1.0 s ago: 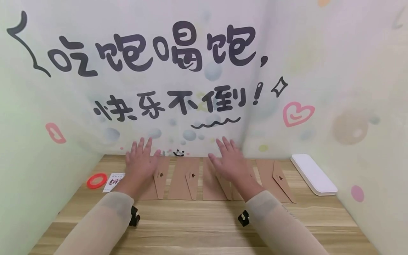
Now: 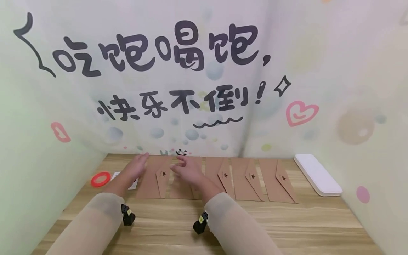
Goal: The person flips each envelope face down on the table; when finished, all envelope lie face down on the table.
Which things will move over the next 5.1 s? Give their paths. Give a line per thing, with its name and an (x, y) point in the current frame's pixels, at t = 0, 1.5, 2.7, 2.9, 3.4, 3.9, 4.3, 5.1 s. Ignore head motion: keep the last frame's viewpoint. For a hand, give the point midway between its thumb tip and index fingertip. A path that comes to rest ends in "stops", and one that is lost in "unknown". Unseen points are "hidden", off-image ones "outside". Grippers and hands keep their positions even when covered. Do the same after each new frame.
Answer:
brown paper envelope: (155, 177) (161, 174) (159, 169) (157, 169) (152, 174) (152, 180) (152, 173) (152, 173)
left hand: (146, 153) (167, 159) (159, 151) (154, 151) (146, 161) (150, 166) (159, 159) (176, 162)
right hand: (173, 160) (167, 164) (159, 164) (160, 168) (164, 169) (167, 170) (179, 163) (204, 161)

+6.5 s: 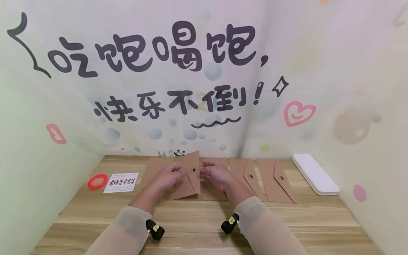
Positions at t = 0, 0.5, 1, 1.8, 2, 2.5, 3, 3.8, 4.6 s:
left hand: (183, 169) (191, 165) (191, 160) (184, 160) (180, 161) (175, 168) (177, 170) (199, 166) (208, 172)
right hand: (201, 165) (194, 165) (189, 163) (186, 170) (192, 171) (197, 170) (198, 170) (224, 167) (232, 170)

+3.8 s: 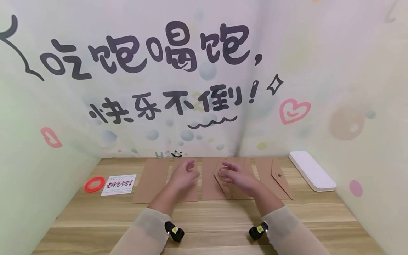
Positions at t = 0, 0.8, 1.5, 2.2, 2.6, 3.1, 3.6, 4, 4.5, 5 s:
left hand: (196, 166) (205, 172) (207, 173) (218, 170) (219, 167) (218, 165) (211, 165) (205, 167) (205, 172) (206, 172)
right hand: (221, 166) (230, 169) (230, 170) (223, 172) (219, 172) (217, 172) (218, 176) (223, 174) (227, 172) (227, 172)

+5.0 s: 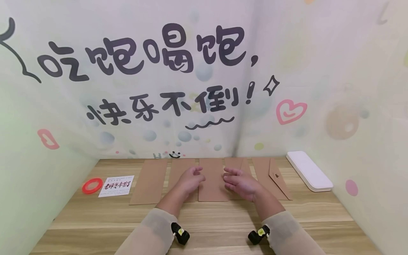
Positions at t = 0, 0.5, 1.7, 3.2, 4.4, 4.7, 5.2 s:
left hand: (203, 172) (220, 170) (235, 175) (247, 168) (230, 173) (232, 176) (233, 175)
right hand: (224, 173) (236, 167) (253, 171) (246, 172) (255, 173) stops

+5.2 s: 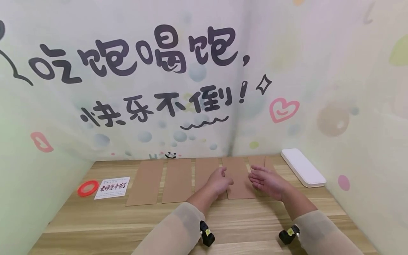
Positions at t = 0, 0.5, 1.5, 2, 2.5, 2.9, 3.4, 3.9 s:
left hand: (229, 173) (249, 174) (266, 178) (274, 177) (278, 173) (270, 171) (263, 176) (260, 181)
right hand: (252, 169) (275, 166) (284, 170) (276, 166) (271, 167) (271, 171) (279, 171) (282, 170)

